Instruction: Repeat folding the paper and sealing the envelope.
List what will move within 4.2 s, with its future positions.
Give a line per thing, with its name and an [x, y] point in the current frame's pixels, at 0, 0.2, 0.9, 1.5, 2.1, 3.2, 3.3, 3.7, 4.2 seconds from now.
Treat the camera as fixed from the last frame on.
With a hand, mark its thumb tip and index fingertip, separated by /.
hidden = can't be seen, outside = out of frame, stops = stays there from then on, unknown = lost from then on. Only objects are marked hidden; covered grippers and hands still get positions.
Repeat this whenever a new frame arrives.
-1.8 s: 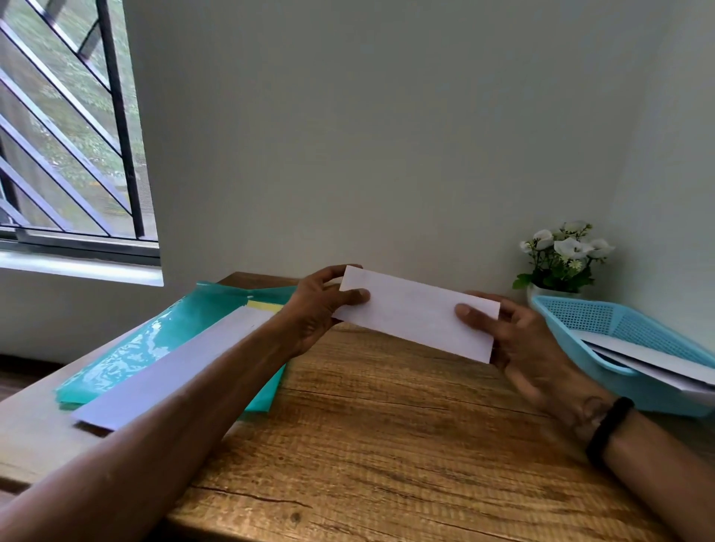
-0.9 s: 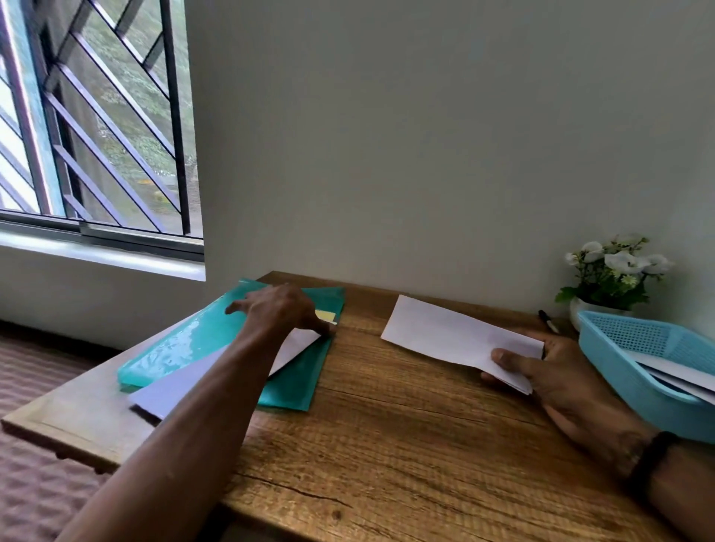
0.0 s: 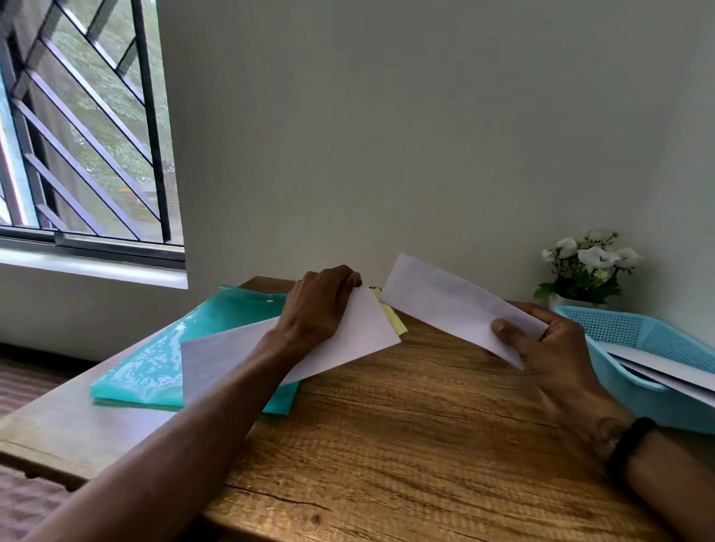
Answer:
folded white paper: [461, 308] [456, 314] [439, 352] [423, 342] [415, 344] [401, 345] [400, 345] hidden hidden
long white envelope: [290, 344] [288, 344] [294, 341] [295, 339] [304, 340] [296, 340] [297, 341] [313, 342] [336, 342]
left hand: [352, 273]/[356, 283] [349, 266]/[355, 270] [377, 281]/[377, 278] [372, 276]/[371, 275] [376, 274]/[375, 272] [383, 270]/[382, 268] [383, 271]/[383, 269] [401, 279]/[402, 276] [426, 292]/[425, 279]
right hand: [495, 319]/[503, 303] [486, 325]/[495, 306] [465, 346]/[480, 322] [465, 341]/[474, 323] [442, 357]/[436, 337] [413, 374]/[408, 331] [412, 375]/[405, 331] [388, 409]/[392, 341] [415, 358]/[413, 334]

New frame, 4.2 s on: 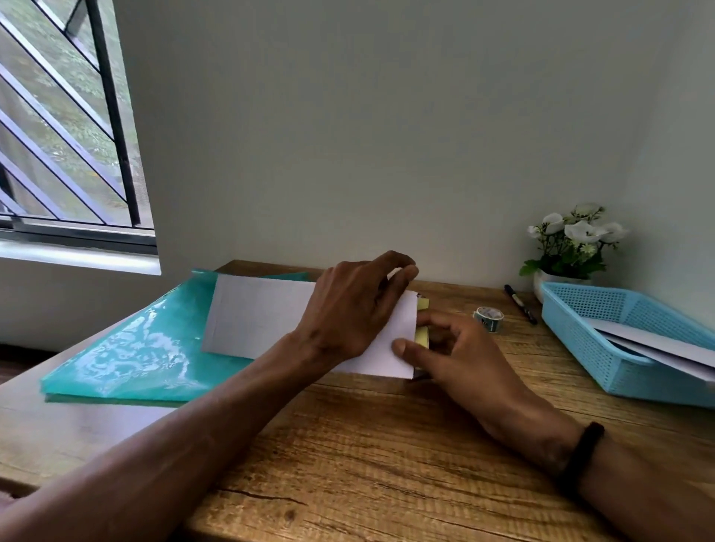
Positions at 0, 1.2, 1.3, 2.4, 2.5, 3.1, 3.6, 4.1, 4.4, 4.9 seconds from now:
long white envelope: [309, 325] [478, 435] [479, 436] [413, 385] [408, 383] [405, 384] [405, 384] [405, 384] [405, 384] [422, 357]
small roll of stamp stickers: [488, 318] hidden hidden hidden [480, 317] [423, 300] [410, 314] [411, 318] [344, 299] [326, 300]
small teal stamp sticker: hidden hidden hidden hidden hidden hidden hidden hidden [412, 310] [443, 277]
left hand: [408, 270]/[407, 257] [415, 311]/[415, 309] [417, 316]/[417, 313] [401, 336]/[407, 314] [397, 336]/[405, 318] [417, 322]/[415, 273] [405, 322]/[417, 290] [400, 322]/[412, 294] [342, 307]/[347, 285] [415, 306]/[389, 297]
right hand: [398, 339]/[395, 315] [444, 331]/[442, 316] [444, 327]/[444, 319] [439, 314]/[429, 300] [464, 320]/[465, 298] [431, 318]/[431, 307] [426, 312]/[422, 299] [423, 321]/[424, 318] [423, 324]/[421, 314] [432, 335]/[448, 281]

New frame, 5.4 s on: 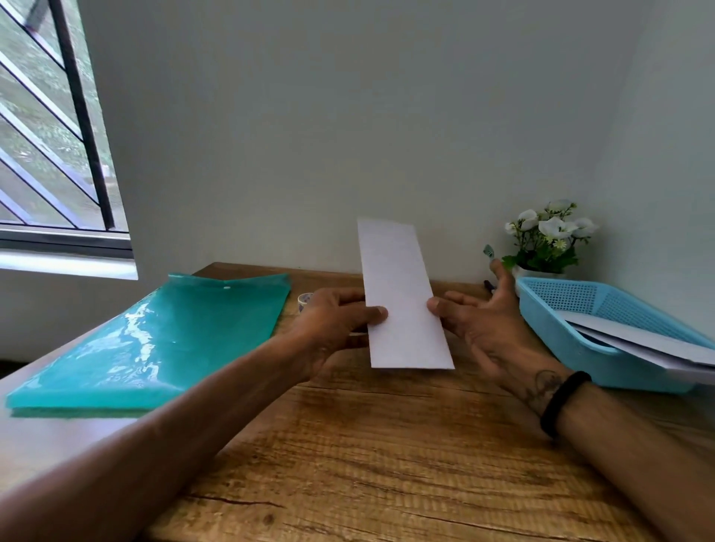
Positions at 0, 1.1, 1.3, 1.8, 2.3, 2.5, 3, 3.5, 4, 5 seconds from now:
long white envelope: [400, 291] [370, 241] [368, 249] [368, 245] [368, 236] [371, 234] [365, 246] [348, 280] [440, 241] [667, 339]
small teal stamp sticker: [488, 251] [402, 317] [402, 319] [398, 318] [397, 317] [405, 317] [398, 319] [399, 332] [373, 321] hidden
left hand: [385, 310]/[381, 296] [384, 307]/[380, 297] [389, 309]/[384, 296] [387, 313]/[376, 294] [391, 315]/[377, 294] [394, 315]/[380, 294] [388, 329]/[379, 302] [317, 252]/[320, 246] [438, 194]/[442, 196] [695, 378]/outside
right hand: [428, 306]/[490, 256] [410, 311]/[411, 314] [409, 310]/[411, 314] [408, 310]/[409, 312] [408, 313]/[431, 291] [414, 309]/[434, 290] [409, 330]/[425, 301] [419, 305]/[425, 277] [508, 151]/[490, 127] outside

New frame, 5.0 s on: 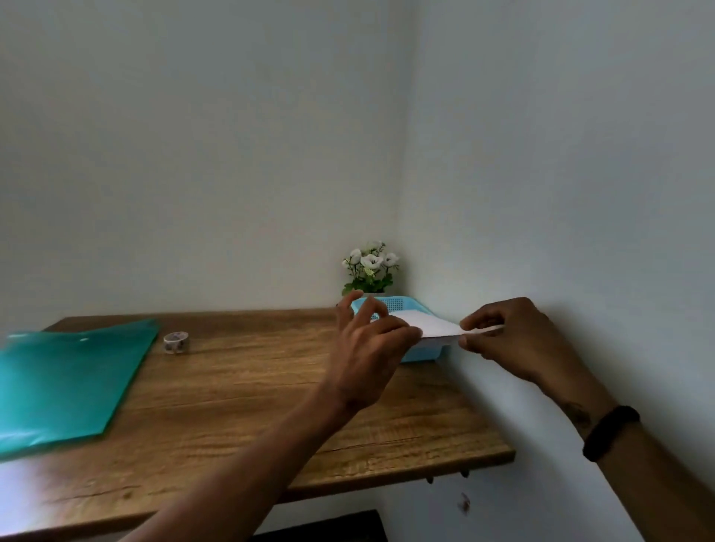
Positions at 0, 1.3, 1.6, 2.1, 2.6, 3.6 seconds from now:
small roll of stamp stickers: [175, 342] hidden [328, 313] [322, 310] stops
teal plastic folder: [61, 380] [61, 380] [61, 380] [61, 380] [44, 400] [67, 406]
left hand: [407, 343]/[416, 331] [290, 331]/[299, 320] [319, 320]/[330, 308] [287, 327]/[297, 309] [96, 363]/[64, 363] [86, 362]/[69, 370]
right hand: [461, 340]/[463, 329] [312, 343]/[336, 334] [314, 337]/[331, 330] [309, 335]/[316, 349] [164, 349]/[168, 339] [94, 346]/[91, 345]

